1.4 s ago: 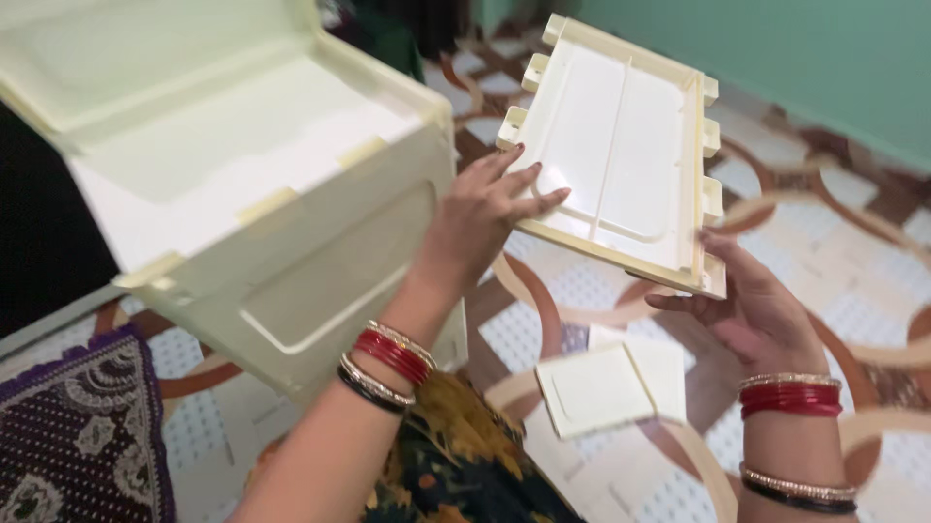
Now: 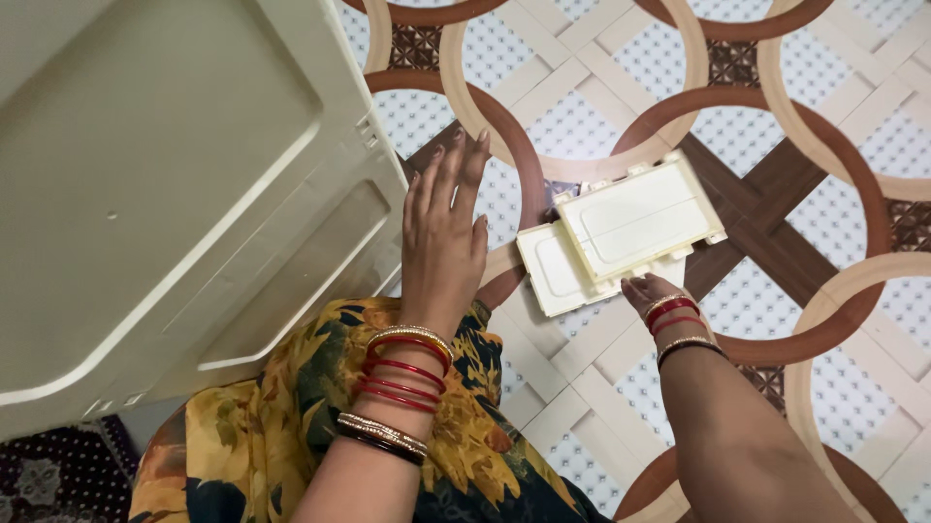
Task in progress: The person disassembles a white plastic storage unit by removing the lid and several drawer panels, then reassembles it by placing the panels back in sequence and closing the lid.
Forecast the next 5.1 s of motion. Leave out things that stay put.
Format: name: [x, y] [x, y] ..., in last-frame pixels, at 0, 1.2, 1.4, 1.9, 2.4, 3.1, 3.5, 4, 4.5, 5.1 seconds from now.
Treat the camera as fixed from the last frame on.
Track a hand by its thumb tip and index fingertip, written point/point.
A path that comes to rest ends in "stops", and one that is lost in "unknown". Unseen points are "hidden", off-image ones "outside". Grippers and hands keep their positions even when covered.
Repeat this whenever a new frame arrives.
cream plastic drawer storage unit: [182, 218] [182, 218] [182, 218] [226, 137] [209, 180] [84, 220] [232, 166] [245, 170] [231, 150] [111, 204]
cream plastic panel with tabs: [640, 221] outside stops
right hand: [643, 265]/[636, 266] outside outside [5, 223]/outside outside [247, 99]/[147, 23] outside [328, 140]/outside [112, 213]/[110, 72] [234, 169]/[222, 98]

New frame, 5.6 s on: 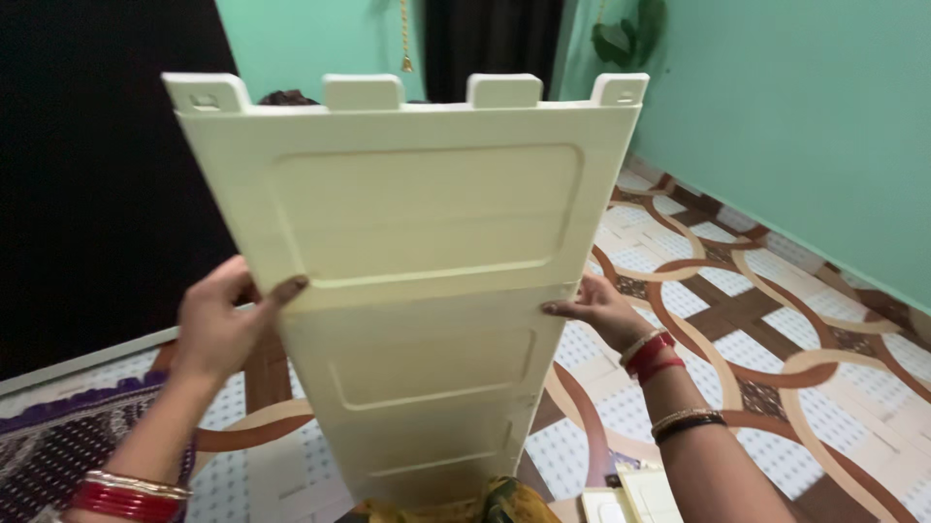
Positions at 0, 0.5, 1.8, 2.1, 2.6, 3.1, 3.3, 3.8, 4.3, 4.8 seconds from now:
cream plastic drawer storage unit: [433, 363] [438, 377] [451, 396] [459, 387] stops
cream plastic panel with tabs: [422, 203] [428, 209] [493, 191] [486, 200] [497, 192] [499, 180] [498, 178] [497, 179] [510, 153] [505, 161]
left hand: [304, 287]/[290, 286] [298, 274]/[308, 279] [373, 248]/[386, 242] [370, 262]/[386, 256] [381, 253]/[392, 251] [384, 226]/[396, 224] [385, 227]/[397, 224] [386, 231]/[397, 228] [398, 198]/[405, 188] [388, 204]/[398, 195]
right hand: [547, 312]/[537, 281] [567, 286]/[557, 260] [592, 261]/[586, 243] [575, 265]/[597, 250] [390, 347]/[409, 338] [408, 335]/[410, 324] [401, 325]/[410, 315] [385, 320]/[398, 311] [384, 318]/[409, 324] [463, 321]/[456, 321]

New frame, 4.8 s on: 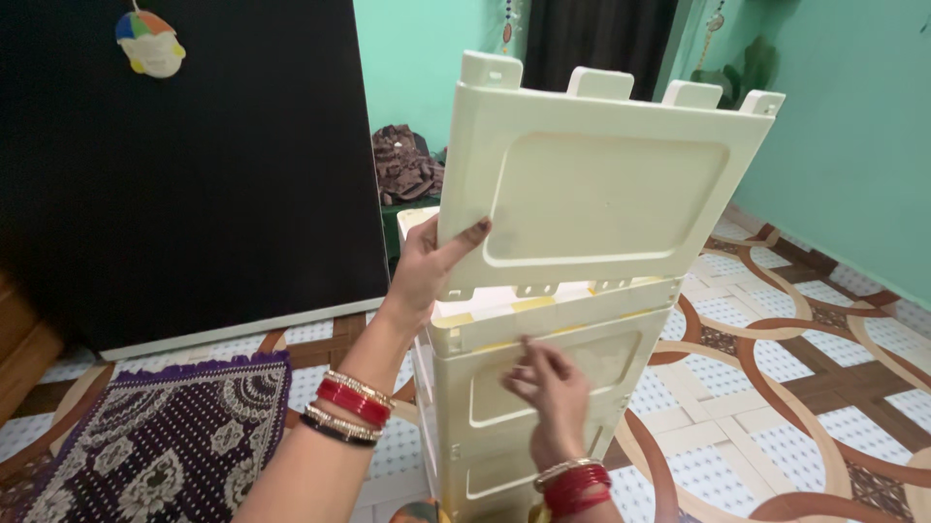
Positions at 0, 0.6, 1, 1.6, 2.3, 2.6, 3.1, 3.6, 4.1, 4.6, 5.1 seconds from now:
cream plastic drawer storage unit: [524, 392] [524, 392] [524, 392] [524, 392] [524, 392] [524, 392] [524, 392] [524, 392] [524, 392] [540, 361] [527, 362]
cream plastic panel with tabs: [599, 192] [577, 148] [554, 92] [895, 247] [830, 493] outside outside outside stops
white plastic tray with cream rim: hidden [542, 268] [542, 268] [542, 268] [542, 268] [542, 268] [542, 268] [542, 268] [542, 268] [529, 262] [526, 253]
left hand: [485, 224]/[493, 218] [444, 207]/[458, 197] [425, 170]/[442, 149] [692, 267]/[695, 251] [687, 469]/[661, 433] [662, 480]/[642, 441] [678, 480]/[662, 441] [713, 353]/[713, 319] [446, 202]/[435, 191] [450, 316]/[431, 301] [418, 278]/[419, 265]
right hand: [537, 342]/[530, 342] [676, 282]/[663, 258] [679, 268]/[680, 233] [705, 368]/[739, 319] outside outside outside [801, 431]/[798, 418] [653, 258]/[645, 244] [647, 273]/[636, 262] [652, 287]/[649, 271]

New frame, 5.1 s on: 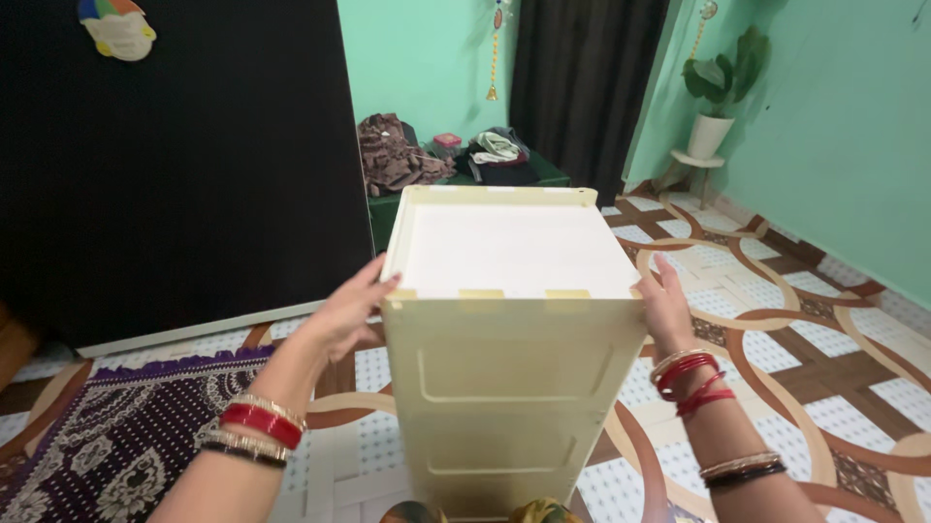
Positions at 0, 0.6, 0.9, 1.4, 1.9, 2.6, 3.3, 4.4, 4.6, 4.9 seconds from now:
cream plastic drawer storage unit: [509, 356] [474, 352] [468, 352] [475, 357] [503, 352] [502, 370] [510, 365] [472, 368] [476, 372] [471, 377]
white plastic tray with cream rim: [509, 244] [495, 250] [497, 251] [493, 257] [494, 250] [508, 255] [510, 256] [486, 264] stops
left hand: [402, 270]/[403, 257] [378, 238]/[328, 269] [526, 300]/[436, 317] [507, 310]/[416, 318] [424, 289]/[384, 259] [416, 273]/[410, 261] [414, 294]/[392, 295] [370, 251]/[365, 240] [372, 237]/[362, 221] [471, 270]/[453, 282]
right hand: [641, 278]/[638, 262] [572, 331]/[561, 328] [549, 359]/[560, 321] [500, 384]/[537, 330] [404, 377]/[451, 315] [450, 349]/[456, 308] [625, 300]/[636, 313] [529, 376]/[550, 367] [508, 401]/[512, 378] [529, 386]/[515, 390]

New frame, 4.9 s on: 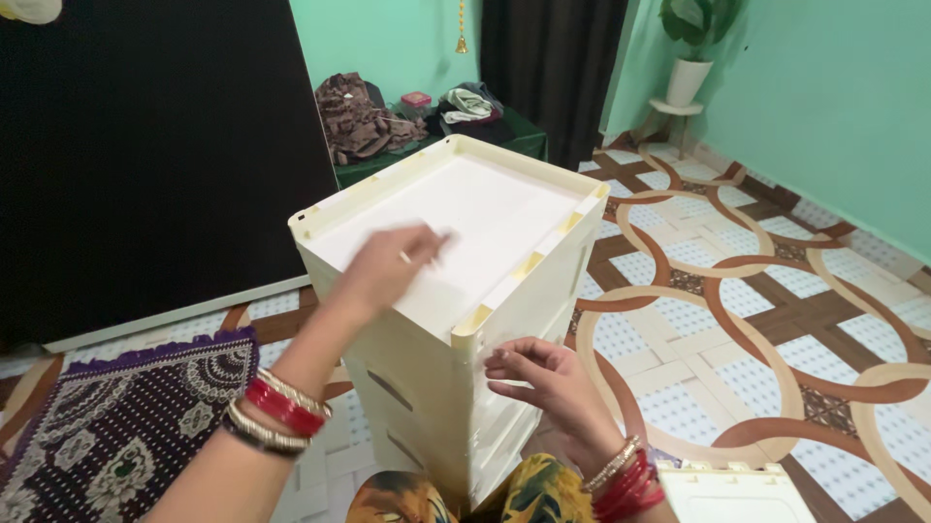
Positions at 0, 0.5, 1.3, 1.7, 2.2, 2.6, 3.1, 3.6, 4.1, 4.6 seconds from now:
cream plastic drawer storage unit: [451, 349] [451, 353] [452, 361] [452, 361] [452, 361] [449, 356] [457, 369] [457, 362] [458, 363] [479, 353]
white plastic tray with cream rim: [458, 232] [456, 222] [456, 228] [450, 217] [454, 222] [460, 226] [471, 233] [472, 233] [474, 232] [478, 221]
left hand: [443, 240]/[426, 254] [485, 313]/[454, 314] [486, 284]/[458, 290] [483, 278]/[454, 282] [324, 192]/[293, 198] [333, 227]/[315, 237] [352, 254]/[332, 278] [347, 253]/[331, 273] [349, 244]/[335, 258] [372, 249]/[357, 263]
right hand: [510, 354]/[497, 358] [485, 343]/[478, 352] [487, 335]/[480, 348] [540, 268]/[518, 280] [484, 264]/[515, 265] [519, 264]/[539, 255] [567, 249]/[563, 252] [565, 255]/[560, 254] [547, 280]/[551, 272] [579, 254]/[586, 246]

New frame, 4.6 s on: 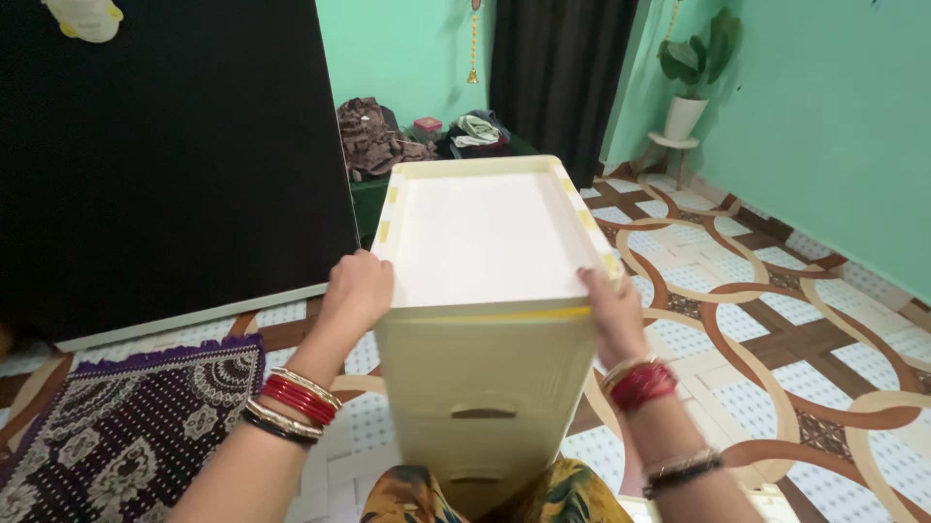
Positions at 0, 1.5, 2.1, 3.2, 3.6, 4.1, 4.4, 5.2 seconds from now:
cream plastic drawer storage unit: [487, 356] [512, 352] [511, 350] [474, 342] [479, 344] [488, 342] stops
white plastic tray with cream rim: [487, 235] [521, 235] [520, 234] [488, 242] [491, 232] [498, 238] [502, 235] [508, 236]
left hand: [385, 259]/[369, 273] [506, 346]/[446, 308] [511, 349]/[416, 261] [558, 359]/[547, 326] [607, 324]/[594, 292] [348, 307]/[329, 278] [371, 301]/[359, 269] [374, 302]/[357, 257]
right hand: [582, 269]/[588, 263] [630, 213]/[634, 221] [633, 203]/[635, 208] [592, 284]/[587, 275] [593, 258]/[589, 250] [604, 253]/[592, 250] [607, 251]/[597, 250] [610, 257]/[604, 250]

